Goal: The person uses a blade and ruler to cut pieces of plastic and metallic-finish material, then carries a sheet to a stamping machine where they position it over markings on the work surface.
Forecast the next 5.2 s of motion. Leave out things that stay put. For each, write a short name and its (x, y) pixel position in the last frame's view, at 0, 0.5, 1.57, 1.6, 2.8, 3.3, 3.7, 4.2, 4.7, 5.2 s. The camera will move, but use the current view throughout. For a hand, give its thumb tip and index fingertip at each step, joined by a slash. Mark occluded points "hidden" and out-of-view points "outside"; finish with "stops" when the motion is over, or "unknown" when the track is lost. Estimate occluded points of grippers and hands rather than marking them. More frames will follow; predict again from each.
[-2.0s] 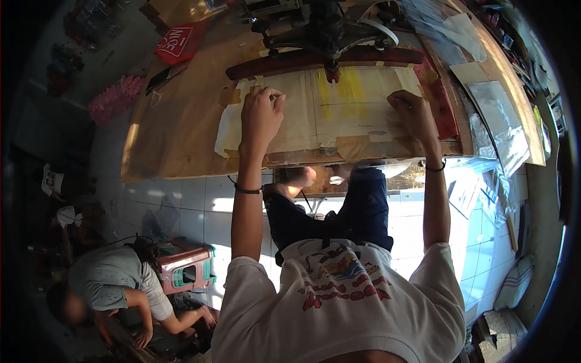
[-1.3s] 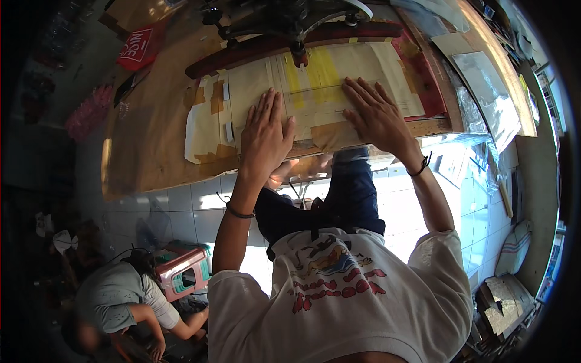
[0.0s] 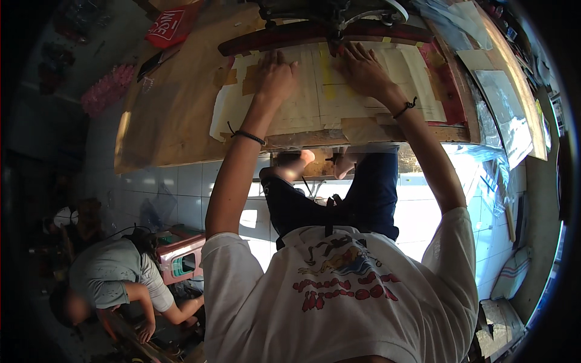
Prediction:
clear plastic sheet: (322, 102) (324, 95) (331, 95) (329, 94) (335, 96) stops
left hand: (297, 62)/(278, 49) (297, 62)/(274, 50) (301, 75)/(281, 59) (300, 75)/(283, 61) (260, 165)/(245, 160) (245, 139)/(260, 119) stops
right hand: (337, 66)/(344, 45) (335, 65)/(341, 44) (365, 68)/(368, 50) (369, 74)/(370, 56) (445, 155)/(439, 149) (399, 136)/(409, 120) stops

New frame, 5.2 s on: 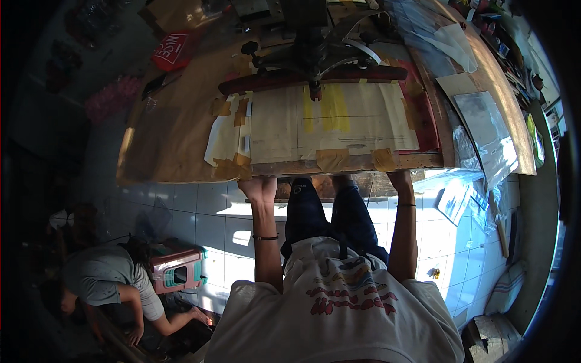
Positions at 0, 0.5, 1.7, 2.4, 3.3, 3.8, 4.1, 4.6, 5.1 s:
left hand: (237, 162)/(249, 146) (238, 164)/(248, 148) (289, 132)/(272, 106) (285, 128)/(271, 105) (260, 107)/(266, 101) (239, 113)/(242, 88) (245, 106)/(242, 90) (305, 124)/(293, 102) (295, 102)/(281, 83)
right hand: (384, 161)/(390, 148) (387, 161)/(390, 150) (347, 120)/(346, 101) (338, 128)/(338, 108) (400, 95)/(395, 100) (406, 83)/(398, 83) (384, 94)/(382, 90) (329, 124)/(328, 104) (315, 116)/(319, 93)

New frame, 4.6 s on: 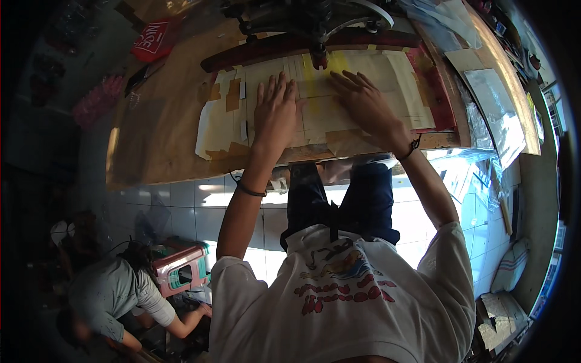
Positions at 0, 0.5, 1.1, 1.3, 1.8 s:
left hand: (309, 104)/(293, 80) (295, 81)/(278, 61) (289, 84)/(264, 67) (292, 101)/(267, 78) (285, 104)/(268, 85)
right hand: (336, 103)/(334, 81) (319, 95)/(322, 70) (350, 95)/(349, 71) (370, 96)/(369, 75) (371, 97)/(369, 78)

